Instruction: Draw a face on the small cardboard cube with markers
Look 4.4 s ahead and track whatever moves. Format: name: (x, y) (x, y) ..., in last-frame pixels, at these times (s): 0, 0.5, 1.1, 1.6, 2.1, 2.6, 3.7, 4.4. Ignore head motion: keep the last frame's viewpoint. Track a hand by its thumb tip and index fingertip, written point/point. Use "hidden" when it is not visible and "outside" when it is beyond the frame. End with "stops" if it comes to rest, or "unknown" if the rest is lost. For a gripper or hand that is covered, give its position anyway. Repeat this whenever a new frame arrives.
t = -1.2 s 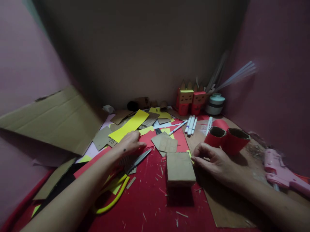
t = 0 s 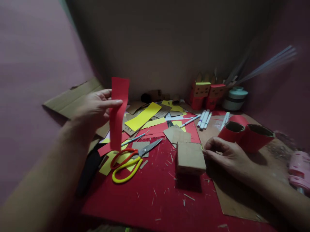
large red paper sheet: (156, 131) (156, 131) (156, 131) (156, 131) (156, 131) (160, 127) (159, 111) (159, 126)
corrugated cardboard scrap: (140, 148) (140, 148) (140, 148) (142, 147) (129, 140) (119, 135) stops
left hand: (124, 103)/(126, 93) (95, 197)/(103, 187) (140, 144)/(138, 142) (139, 144)/(136, 143) unknown
right hand: (204, 149)/(208, 154) (204, 149)/(205, 152) (205, 149)/(207, 153) (205, 149)/(206, 153) (204, 149)/(206, 154) (203, 149)/(205, 154) (203, 149)/(202, 154) (216, 131)/(214, 139)

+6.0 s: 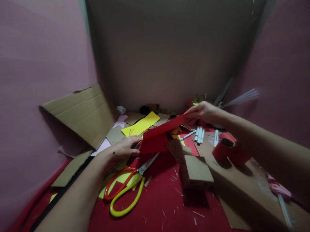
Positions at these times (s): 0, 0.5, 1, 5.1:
large red paper sheet: (161, 134) (196, 66) (167, 71) (137, 174)
left hand: (140, 153)/(147, 144) (143, 146)/(145, 142) (146, 137)/(156, 140) unknown
right hand: (184, 116)/(183, 118) (216, 70)/(214, 68) (195, 60)/(193, 56) (192, 181)/(186, 166)

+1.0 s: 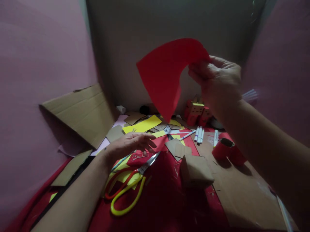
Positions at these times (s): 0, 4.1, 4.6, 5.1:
large red paper sheet: (169, 71) (135, 172) (139, 178) (163, 183)
right hand: (196, 60)/(194, 56) (193, 180)/(187, 166) (184, 160)/(187, 164) (195, 161)/(204, 163)

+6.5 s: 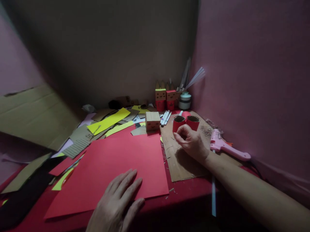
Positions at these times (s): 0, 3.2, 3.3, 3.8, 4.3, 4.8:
large red paper sheet: (119, 169) (101, 104) (95, 94) (97, 109) (108, 116) (108, 116)
left hand: (140, 198)/(141, 180) (87, 92)/(91, 93) (76, 78)/(88, 82) (109, 116)/(107, 111) (120, 141)/(120, 136) (112, 136)/(111, 131)
right hand: (175, 134)/(179, 137) (172, 142)/(173, 145) (172, 142)/(173, 145) (171, 143)/(173, 147) (157, 147)/(159, 152) (135, 141)/(132, 143)

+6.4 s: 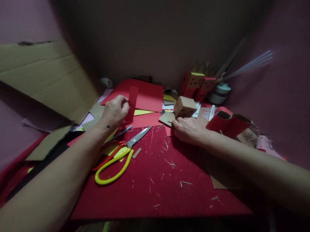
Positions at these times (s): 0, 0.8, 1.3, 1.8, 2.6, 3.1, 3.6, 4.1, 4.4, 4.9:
small cardboard cube: (185, 108) (185, 108) (185, 108) (185, 108) (177, 111) (173, 159) (175, 162) (176, 158) (179, 157) (181, 160)
short narrow red paper strip: (132, 103) (128, 103) (127, 101) (132, 121) hidden hidden hidden hidden hidden hidden
small red paper rectangle: hidden (172, 130) (176, 132) (193, 94) (181, 101) (179, 148) (181, 156) (184, 153) (195, 149) (187, 150)
long red paper strip: (75, 140) (75, 140) (75, 140) (75, 140) (75, 140) hidden hidden hidden (117, 119) (102, 136)
left hand: (126, 104)/(129, 103) (122, 101)/(126, 99) (120, 101)/(123, 98) (134, 115)/(135, 116) (150, 128)/(150, 124) (105, 108)/(103, 102) (107, 115)/(106, 110) (105, 111)/(102, 106) (122, 119)/(124, 110) (177, 154)/(177, 126)
right hand: (175, 127)/(175, 128) (175, 132)/(168, 132) (173, 139)/(176, 132) (184, 93)/(187, 91) (173, 105)/(176, 102) (166, 154)/(177, 150) (180, 180)/(168, 138) (181, 167)/(170, 139) (193, 166)/(179, 131) (187, 173)/(168, 133)

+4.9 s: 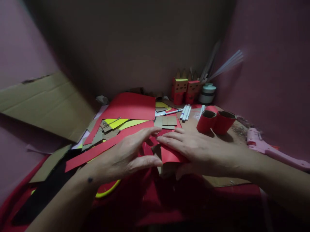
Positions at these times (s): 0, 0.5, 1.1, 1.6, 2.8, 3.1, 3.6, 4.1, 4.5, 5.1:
small cardboard cube: (168, 164) (168, 160) (175, 158) (174, 159) (174, 158) stops
small red paper rectangle: (171, 154) (170, 153) (177, 151) (174, 153) stops
left hand: (162, 159)/(163, 132) (172, 173)/(165, 129) (166, 168)/(166, 131) (169, 168)/(169, 136) (168, 168)/(169, 152) (166, 170)/(170, 151) (164, 173)/(171, 152) (164, 161)/(164, 148) (166, 159)/(166, 149) (165, 170)/(168, 153)
right hand: (174, 176)/(153, 140) (172, 175)/(155, 140) (185, 163)/(173, 138) (182, 166)/(182, 149) (183, 164)/(183, 155) (183, 163)/(181, 156) (184, 162)/(182, 158) (184, 163)/(181, 155) (184, 162)/(182, 155) (185, 162)/(182, 158)

